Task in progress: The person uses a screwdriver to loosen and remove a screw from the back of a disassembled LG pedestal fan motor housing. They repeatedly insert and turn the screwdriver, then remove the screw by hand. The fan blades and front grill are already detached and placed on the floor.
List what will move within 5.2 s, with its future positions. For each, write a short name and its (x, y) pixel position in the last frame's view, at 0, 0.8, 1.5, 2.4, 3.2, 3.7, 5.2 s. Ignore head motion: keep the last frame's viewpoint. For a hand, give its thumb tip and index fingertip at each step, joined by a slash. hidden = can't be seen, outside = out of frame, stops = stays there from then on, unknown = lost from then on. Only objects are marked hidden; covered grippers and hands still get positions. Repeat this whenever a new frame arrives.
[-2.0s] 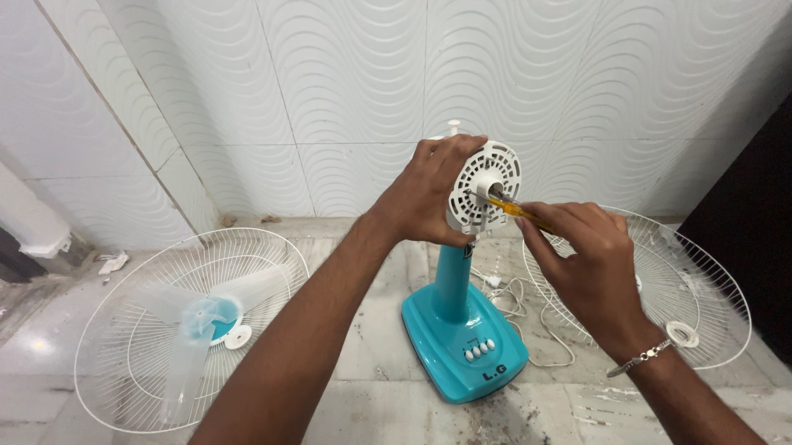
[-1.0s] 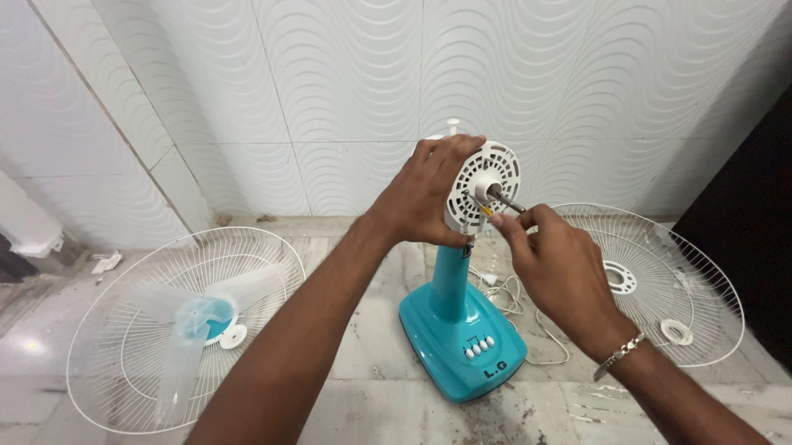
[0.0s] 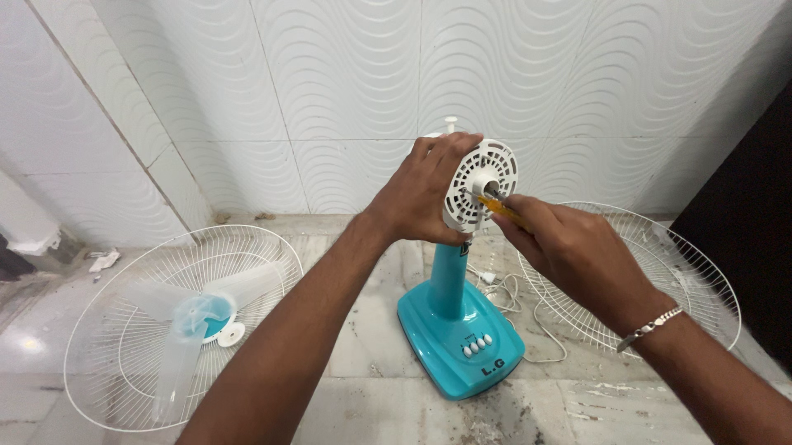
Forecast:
yellow-handled screwdriver: (500, 209) (537, 211) (499, 201) (502, 213) (497, 199) stops
right hand: (498, 232)/(506, 208) (543, 229)/(548, 205) (512, 229)/(508, 205) (504, 220)/(507, 208) (509, 224)/(505, 202) (510, 226)/(510, 206) (509, 229)/(503, 203)

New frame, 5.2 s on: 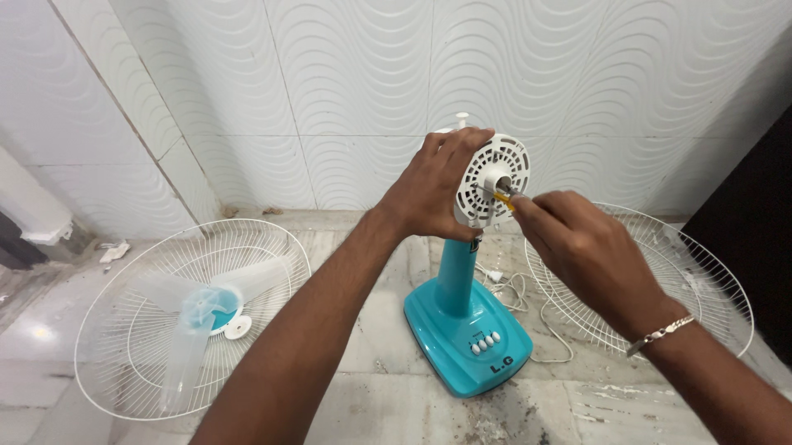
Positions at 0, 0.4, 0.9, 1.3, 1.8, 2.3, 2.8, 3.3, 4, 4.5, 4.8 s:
yellow-handled screwdriver: (506, 200) (505, 205) (518, 202) (508, 200) (504, 209) (513, 215) (528, 202) (512, 202) (509, 202) (505, 206) (507, 208)
right hand: (520, 227)/(515, 201) (514, 207)/(507, 214) (526, 224)/(524, 198) (519, 224)/(513, 198) (501, 220)/(499, 214) (528, 211)/(516, 221) (529, 216)/(530, 194) (520, 224)/(517, 197) (518, 222)/(517, 197) (502, 209)/(502, 207) (518, 201)/(501, 218)

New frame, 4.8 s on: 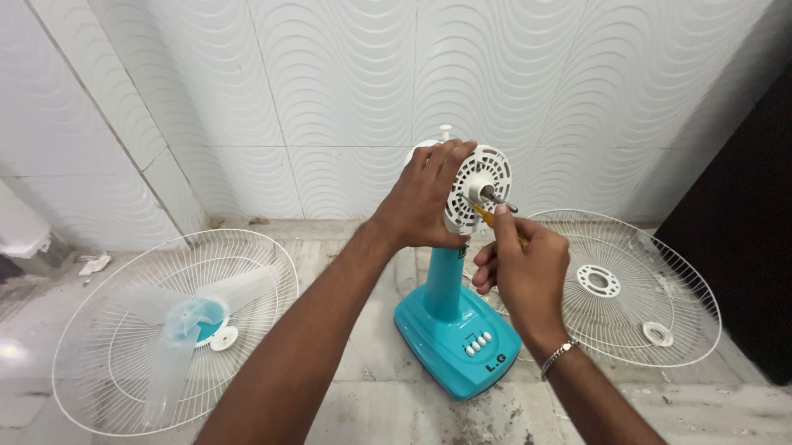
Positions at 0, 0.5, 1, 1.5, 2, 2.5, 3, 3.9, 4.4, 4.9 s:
yellow-handled screwdriver: (489, 218) (488, 230) (498, 220) (491, 221) (488, 221) (493, 222) (522, 229) (496, 217) stops
right hand: (499, 210)/(484, 227) (507, 229)/(483, 234) (498, 237)/(501, 211) (492, 238)/(493, 213) (478, 223)/(477, 219) (507, 217)/(490, 227) (528, 235)/(520, 225) (496, 232)/(500, 210) (487, 230)/(491, 217) (501, 208)/(484, 232)

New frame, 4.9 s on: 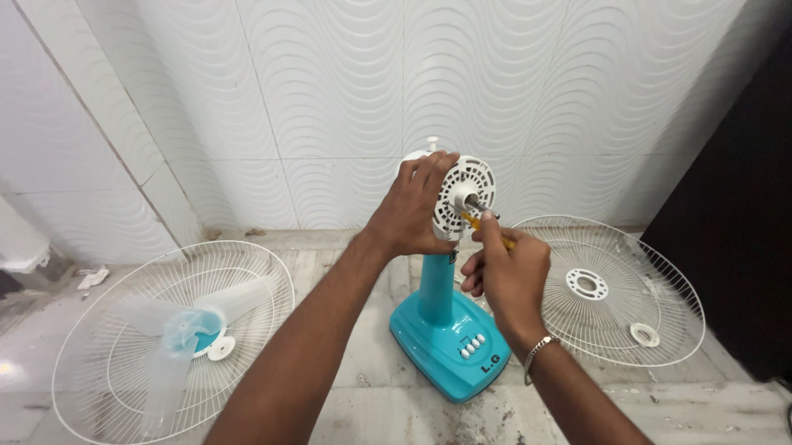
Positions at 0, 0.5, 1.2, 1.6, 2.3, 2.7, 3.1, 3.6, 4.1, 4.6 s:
yellow-handled screwdriver: (476, 224) (480, 235) (487, 229) (482, 230) (477, 224) (467, 224) (476, 234) (555, 360) (570, 381) (573, 389)
left hand: (453, 242)/(455, 155) (452, 243)/(456, 156) (452, 244)/(456, 157) (453, 244)/(457, 157) (451, 245)/(454, 158) (455, 242)/(453, 155) (451, 244)/(452, 156) (451, 246)/(452, 160) (468, 263)/(452, 164) (498, 260)/(465, 167)
right hand: (486, 214)/(472, 237) (493, 232)/(484, 245) (486, 244)/(490, 223) (481, 245)/(484, 225) (476, 234)/(482, 241) (472, 223)/(463, 254) (492, 230)/(477, 240) (568, 356)/(547, 375) (579, 387)/(587, 385) (582, 394)/(580, 383)

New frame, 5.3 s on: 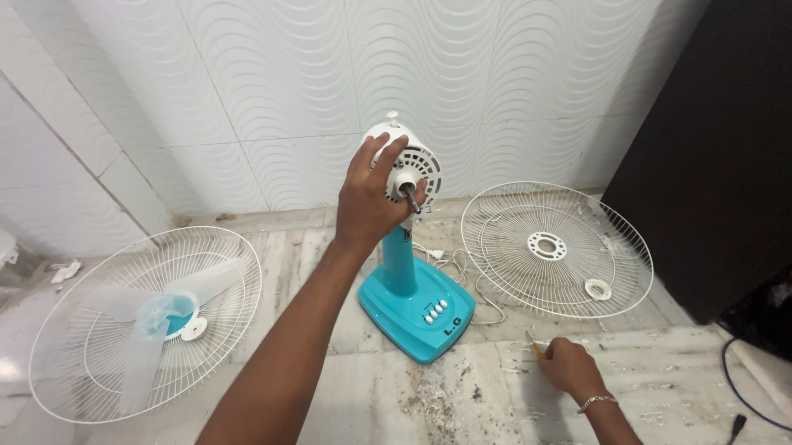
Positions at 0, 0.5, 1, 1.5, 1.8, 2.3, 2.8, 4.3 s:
metal screw: hidden (602, 329) (601, 324) (599, 322) (594, 334) hidden hidden (480, 317)
left hand: (422, 183)/(404, 138) (426, 186)/(406, 138) (427, 227)/(407, 137) (413, 221)/(403, 133) (412, 220)/(403, 132) (406, 220)/(400, 132) (402, 222)/(401, 130) (429, 236)/(341, 170)
right hand: (541, 359)/(550, 358) (601, 346)/(613, 340) (600, 347)/(606, 344) (593, 346)/(601, 344) (600, 350)/(604, 350) (597, 332)/(602, 325) (580, 342)/(590, 345) (463, 318)/(459, 317)

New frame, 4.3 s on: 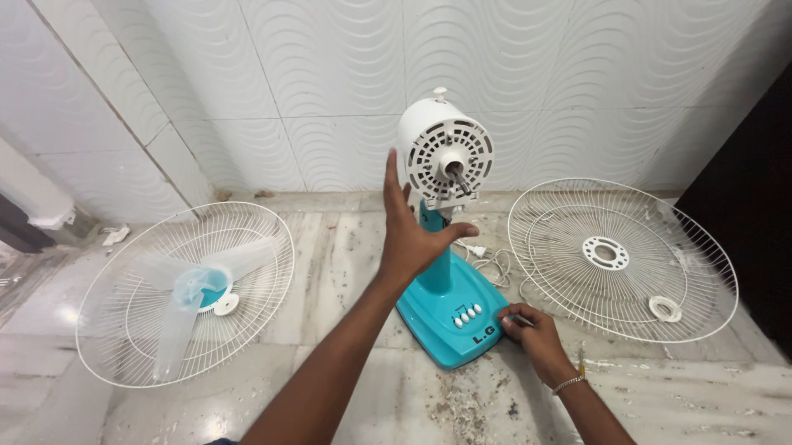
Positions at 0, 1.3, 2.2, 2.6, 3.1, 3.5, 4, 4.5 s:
turquoise fan body with white motor housing: (433, 247) (436, 259) stops
metal screw: (522, 321) (529, 342) (537, 274) (500, 194) (469, 172) (459, 172) stops
left hand: (478, 231)/(388, 152) (475, 175)/(399, 122) (477, 178)/(404, 123) (480, 175)/(403, 121) (487, 185)/(400, 127) (479, 183)/(403, 132) (480, 180)/(400, 130) (487, 191)/(399, 131)
right hand: (503, 320)/(499, 318) (507, 340)/(504, 341) (548, 272)/(546, 262) (504, 202)/(508, 188) (470, 178)/(475, 172) (462, 177)/(468, 172) stops

